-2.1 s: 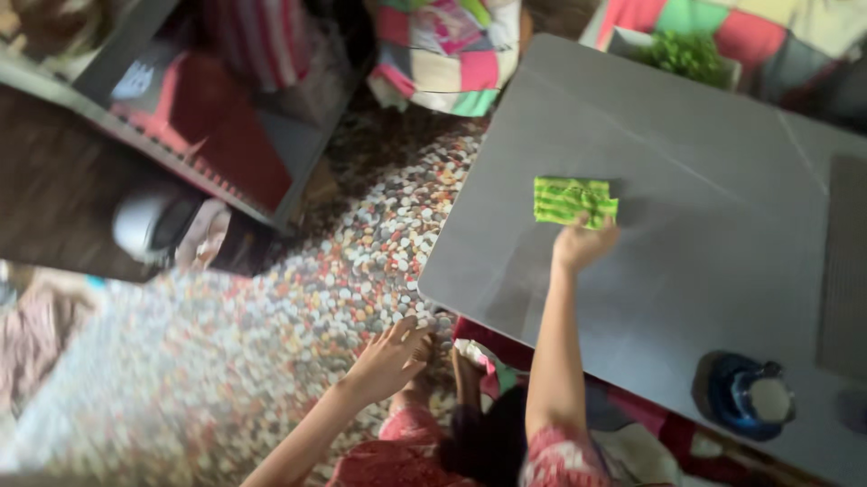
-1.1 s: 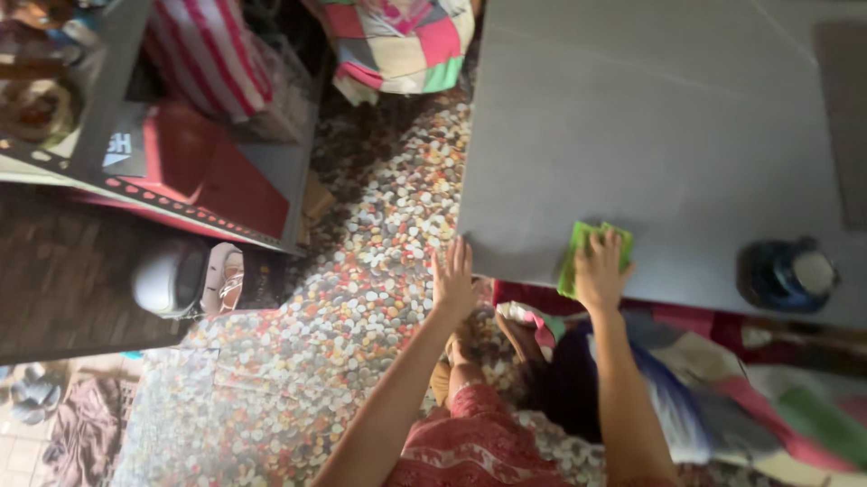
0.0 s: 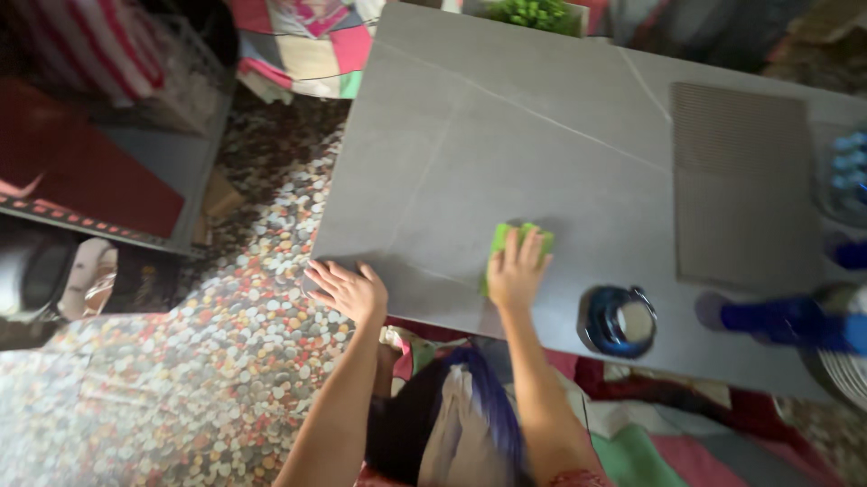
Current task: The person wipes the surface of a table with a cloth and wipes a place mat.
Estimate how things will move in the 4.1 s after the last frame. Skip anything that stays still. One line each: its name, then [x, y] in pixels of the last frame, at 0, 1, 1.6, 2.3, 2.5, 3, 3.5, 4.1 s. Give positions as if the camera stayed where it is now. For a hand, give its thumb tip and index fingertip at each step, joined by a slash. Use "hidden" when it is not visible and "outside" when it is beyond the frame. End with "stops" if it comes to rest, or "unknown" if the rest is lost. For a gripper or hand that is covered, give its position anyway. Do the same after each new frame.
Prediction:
green folded cloth: [518, 254] [545, 241] [400, 203] [579, 162] [503, 148] [430, 221] [521, 183] [468, 184]
left hand: [362, 265]/[328, 262] [359, 260]/[333, 256] [363, 256]/[334, 250] [367, 258]/[342, 247] [366, 259]/[341, 247] [366, 262]/[338, 253] [363, 258]/[330, 250] [355, 264]/[322, 262]
right hand: [498, 252]/[515, 229] [529, 246]/[542, 224] [385, 211]/[386, 184] [562, 149]/[589, 137] [483, 147]/[504, 126] [419, 233]/[417, 208] [501, 177]/[518, 155] [453, 201]/[456, 171]

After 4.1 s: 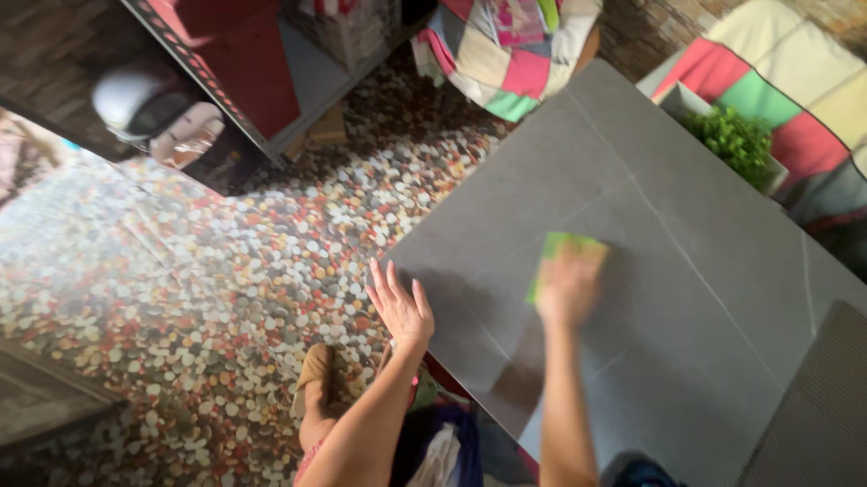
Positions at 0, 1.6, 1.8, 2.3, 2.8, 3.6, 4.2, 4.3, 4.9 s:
green folded cloth: [568, 268] [601, 314] [493, 323] [614, 391] [496, 285] [699, 379] [456, 220] [463, 220] [719, 334]
left hand: [416, 283]/[388, 263] [409, 292]/[384, 273] [407, 294]/[383, 275] [405, 295]/[380, 275] [416, 299]/[395, 275] [445, 298]/[430, 258] [446, 281]/[430, 246] [446, 281]/[434, 249] [469, 265]/[442, 244]
right hand: [541, 273]/[563, 249] [582, 298]/[618, 290] [468, 330]/[488, 305] [599, 377]/[625, 364] [474, 278]/[496, 257] [698, 349]/[735, 361] [442, 225]/[451, 201] [446, 228]/[453, 204] [716, 308]/[748, 316]

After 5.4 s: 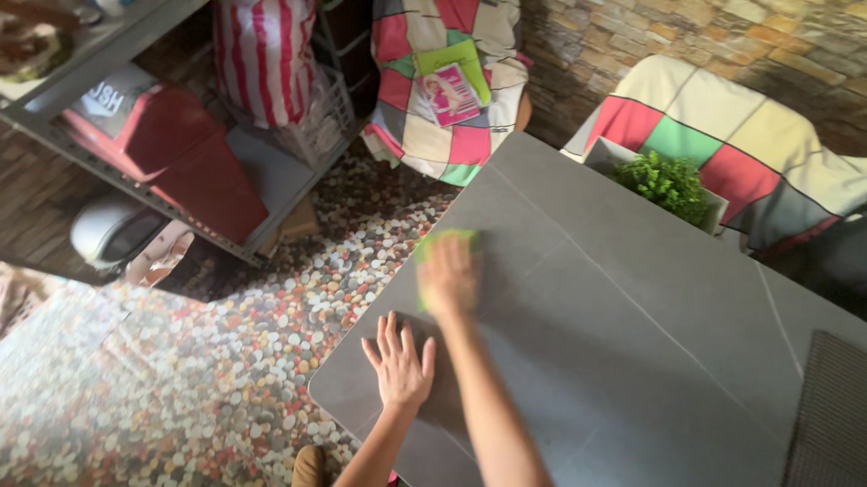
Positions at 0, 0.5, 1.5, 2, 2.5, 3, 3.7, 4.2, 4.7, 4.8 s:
green folded cloth: [446, 266] [641, 319] [502, 265] [766, 355] [539, 203] [638, 249] [562, 179] [524, 212] [720, 276] [686, 242]
left hand: [430, 341]/[403, 322] [424, 343]/[401, 325] [432, 337]/[401, 320] [448, 326]/[416, 301] [450, 322]/[421, 296] [446, 323]/[416, 298] [463, 326]/[431, 300] [460, 321]/[429, 296] stops
right hand: [425, 267]/[435, 242] [622, 301]/[653, 289] [484, 259]/[497, 238] [757, 322]/[790, 325] [518, 200]/[533, 179] [615, 242]/[633, 225] [545, 175]/[559, 158] [505, 211]/[513, 192] [706, 249]/[739, 253] [672, 225]/[704, 222]

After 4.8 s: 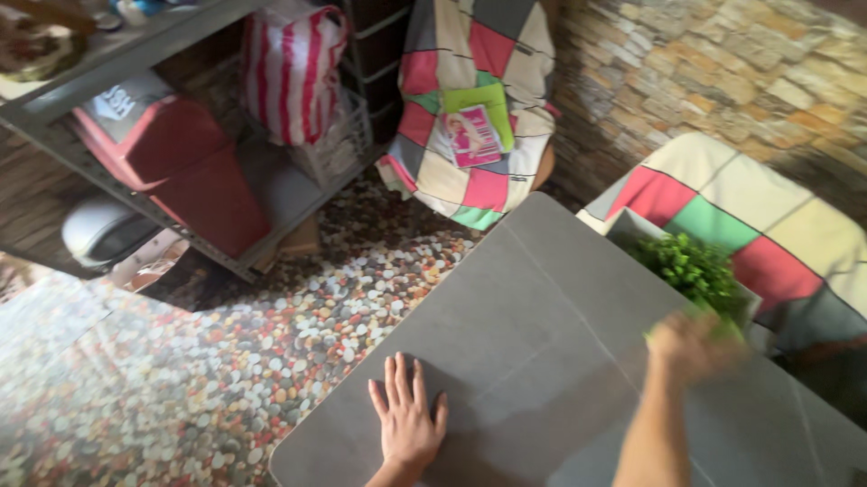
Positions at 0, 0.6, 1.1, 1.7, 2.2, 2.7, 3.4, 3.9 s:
green folded cloth: [700, 335] [510, 235] [698, 326] [549, 346] [626, 445] [404, 407] [588, 440] outside
left hand: [443, 396]/[412, 362] [452, 404]/[420, 370] [442, 391]/[411, 356] [437, 399]/[412, 367] [325, 440]/[302, 411] [324, 444]/[301, 412] [305, 440]/[285, 417] [314, 448]/[287, 424]
right hand: [686, 315]/[721, 316] [495, 233]/[497, 219] [688, 314]/[709, 309] [526, 337]/[548, 317] [611, 423]/[650, 417] [385, 407]/[397, 373] [566, 405]/[604, 398] outside/[368, 480]

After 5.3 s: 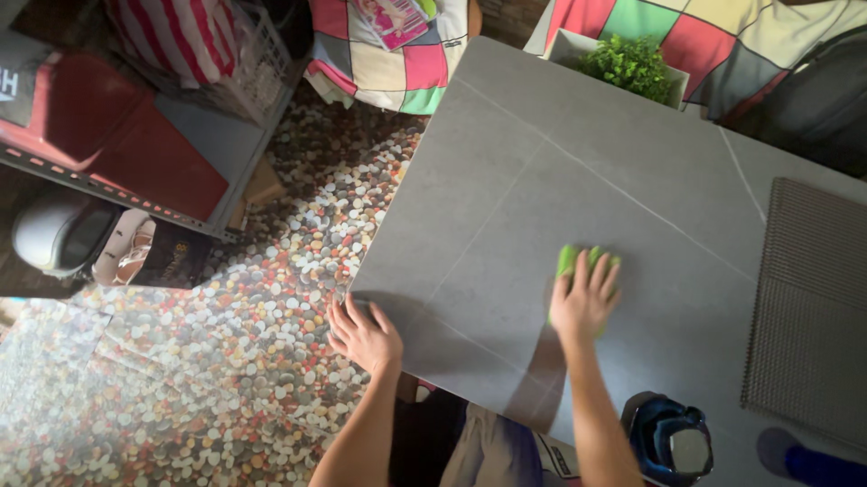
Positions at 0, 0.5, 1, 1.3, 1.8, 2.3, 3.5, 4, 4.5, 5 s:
green folded cloth: [585, 276] [427, 276] [601, 258] [581, 259] [580, 229] [574, 236] [558, 233] [489, 268] [563, 306] [520, 259]
right hand: [563, 275]/[585, 252] [406, 282]/[408, 252] [582, 244]/[603, 224] [560, 243]/[584, 226] [559, 220]/[571, 200] [546, 234]/[561, 208] [544, 232]/[544, 206] [467, 264]/[474, 241] [541, 300]/[551, 279] [499, 247]/[516, 226]

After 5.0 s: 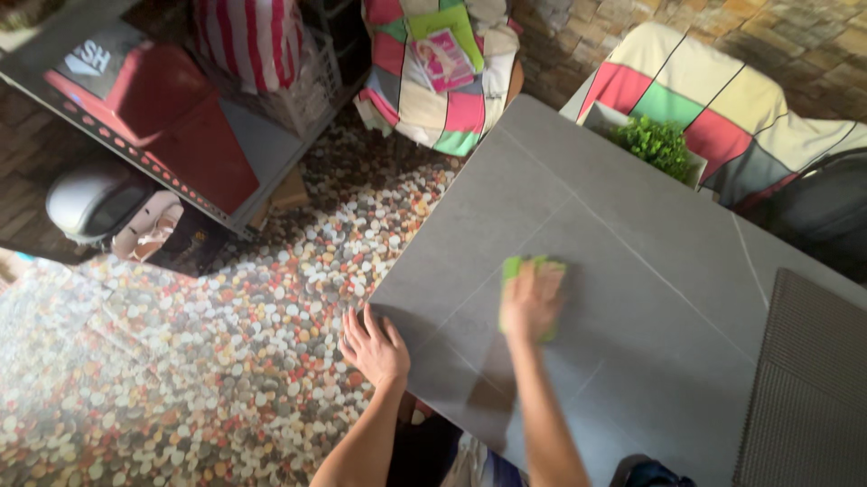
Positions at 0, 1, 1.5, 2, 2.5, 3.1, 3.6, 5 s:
green folded cloth: [532, 294] [540, 311] [440, 318] [585, 356] [526, 382] [517, 299] [472, 312] [428, 332]
right hand: [514, 279]/[533, 262] [523, 291]/[541, 275] [417, 326]/[418, 297] [569, 341]/[588, 326] [508, 389]/[514, 360] [497, 286]/[512, 266] [451, 313]/[453, 289] [405, 337]/[409, 309]

